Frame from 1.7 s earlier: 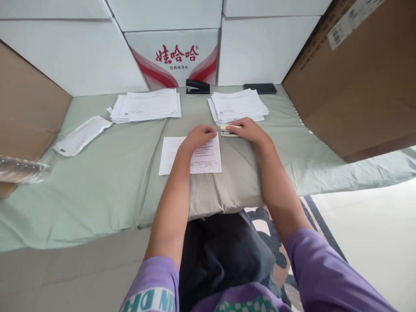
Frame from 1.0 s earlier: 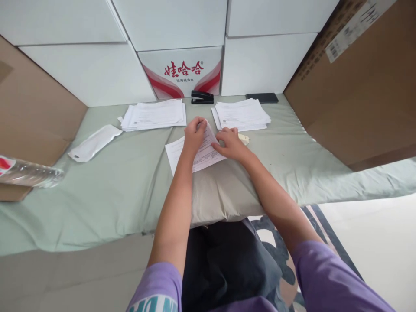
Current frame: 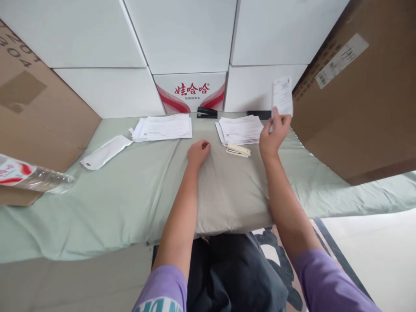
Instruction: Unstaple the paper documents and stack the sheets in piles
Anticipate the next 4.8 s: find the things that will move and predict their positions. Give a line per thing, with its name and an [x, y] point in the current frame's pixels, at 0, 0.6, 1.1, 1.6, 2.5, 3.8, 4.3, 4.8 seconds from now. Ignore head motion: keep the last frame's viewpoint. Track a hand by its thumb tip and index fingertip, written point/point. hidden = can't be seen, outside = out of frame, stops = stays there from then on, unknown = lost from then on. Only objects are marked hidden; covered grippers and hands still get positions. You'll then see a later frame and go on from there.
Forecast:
white printed paper document: [282, 97] [245, 127] stops
white paper document with round stamps: [166, 127] [166, 127] [165, 125] [172, 119] [192, 122] [195, 120] [199, 141] [202, 144]
left hand: [209, 145]/[209, 146] [209, 144]/[210, 146] [213, 145]/[211, 144] [213, 143]/[210, 144] [174, 127]/[177, 123] [162, 126]/[170, 123] [180, 133]/[177, 129] [187, 144]/[188, 142]
right hand: [270, 121]/[270, 108] [224, 132]/[225, 131] [188, 132]/[182, 130] [198, 116]/[194, 118] [207, 127]/[204, 130] unknown

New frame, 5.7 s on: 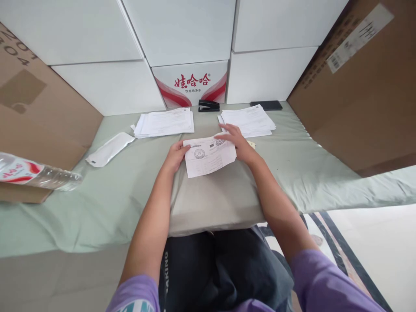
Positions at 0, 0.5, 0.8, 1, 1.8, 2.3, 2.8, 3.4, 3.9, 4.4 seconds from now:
white paper document with round stamps: [210, 155] [212, 158] [212, 157] [212, 156] [210, 163] [209, 162] [209, 162] [209, 163] stops
cream stapler: [251, 145] hidden hidden hidden [237, 141] [234, 142] stops
left hand: [193, 146]/[193, 141] [190, 141]/[190, 144] [187, 143]/[185, 147] [186, 143]/[184, 147] [189, 146]/[188, 149] [188, 145]/[186, 148] [187, 145]/[185, 149] [187, 146]/[185, 149] stops
right hand: [219, 147]/[214, 141] [230, 143]/[224, 138] [232, 140]/[232, 138] [231, 138]/[233, 139] [241, 136]/[239, 139] [236, 139]/[235, 143] [234, 135]/[239, 144] [235, 136]/[236, 145] [235, 135]/[234, 143] [235, 134]/[235, 141]

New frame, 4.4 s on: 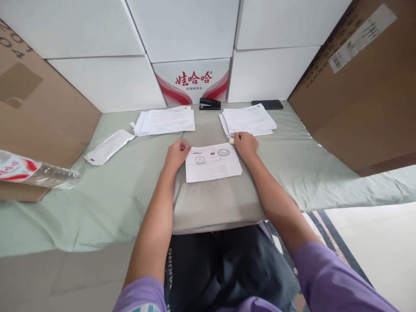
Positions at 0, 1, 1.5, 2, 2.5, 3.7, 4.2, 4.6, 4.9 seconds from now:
white paper document with round stamps: [213, 162] [216, 167] [216, 169] [215, 168] [216, 164] [213, 140] [256, 104] [254, 103] [249, 115]
cream stapler: [233, 140] [236, 138] [234, 139] [233, 142] [235, 141] [255, 139] stops
left hand: [189, 147]/[188, 150] [232, 144]/[230, 146] [232, 149]/[230, 145] [231, 146]/[226, 150] [227, 148]/[226, 143] [199, 123]/[196, 126] [199, 127]/[200, 128] stops
right hand: [237, 133]/[236, 140] [234, 135]/[234, 141] [232, 138]/[232, 145] [230, 133]/[232, 140] [235, 129]/[234, 137] [229, 130]/[233, 138] [261, 118]/[255, 118] [254, 124]/[252, 116] [248, 127]/[248, 125]

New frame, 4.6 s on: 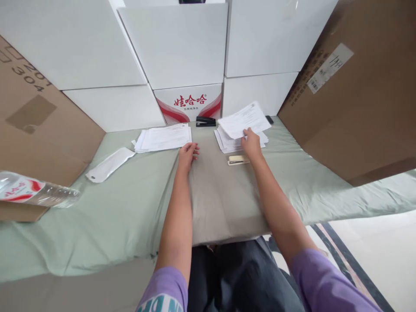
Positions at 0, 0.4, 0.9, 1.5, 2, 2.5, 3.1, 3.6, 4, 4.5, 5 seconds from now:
white paper document with round stamps: [244, 121] [240, 131] [240, 132] [240, 135] stops
white printed paper form: [166, 137] [166, 137] [166, 137] [166, 137] [166, 137] [166, 137] [168, 134] [208, 134] [210, 130] [208, 148] [207, 149]
left hand: [195, 144]/[197, 145] [196, 144]/[198, 146] [197, 144]/[198, 146] [191, 150]/[188, 140] [188, 148]/[188, 143] [188, 148]/[191, 145] [182, 140]/[182, 143] [212, 144]/[210, 145] [210, 143]/[211, 144] [208, 162]/[206, 164] [199, 158]/[200, 155]
right hand: [246, 139]/[244, 132] [241, 142]/[241, 139] [242, 141]/[240, 140] [242, 141]/[240, 134] [236, 138]/[233, 133] [232, 136]/[229, 133] [212, 139]/[209, 142] [214, 139]/[214, 138] [214, 132]/[216, 138] [209, 145]/[210, 153] [220, 137]/[220, 147]

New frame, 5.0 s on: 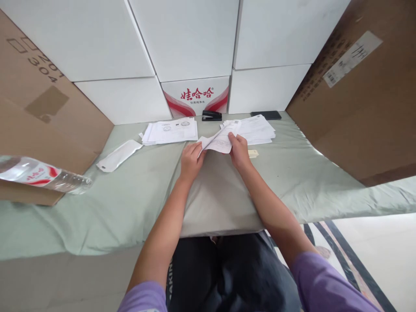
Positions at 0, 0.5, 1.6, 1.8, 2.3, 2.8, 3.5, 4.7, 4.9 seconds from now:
white printed paper form: [215, 140] [208, 146] [190, 138] [195, 138] [202, 142] [196, 148] [215, 173] [224, 193] [225, 192]
cream stapler: [252, 153] [252, 153] [252, 153] [252, 153] [252, 153] [252, 153] [252, 153] [229, 158] [229, 155]
left hand: [205, 151]/[207, 148] [207, 152]/[210, 150] [170, 138]/[172, 132] [169, 138]/[172, 132] [189, 147]/[187, 144] [170, 138]/[178, 140] [200, 157]/[201, 157] [214, 165]/[219, 165] [214, 165]/[218, 165]
right hand: [228, 130]/[227, 140] [220, 138]/[220, 142] [221, 138]/[219, 135] [216, 142]/[214, 142] [218, 147]/[216, 147] [214, 151]/[209, 149] [243, 140]/[239, 140] [227, 143]/[224, 144] [230, 141]/[227, 142]

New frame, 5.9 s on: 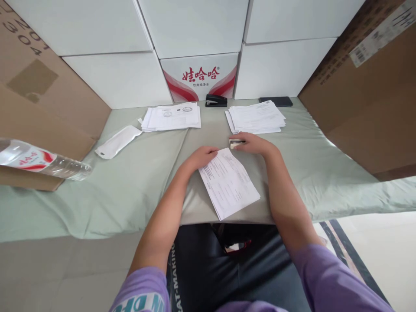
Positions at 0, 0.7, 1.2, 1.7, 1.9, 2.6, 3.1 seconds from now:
cream stapler: [237, 143] [238, 142] [235, 143] [232, 145] [231, 144] [228, 145] [232, 142]
left hand: [217, 153]/[222, 154] [217, 153]/[222, 153] [219, 149]/[223, 149] [221, 150]/[224, 149] [220, 149]/[224, 148] [221, 148]/[224, 144] [230, 148]/[226, 147]

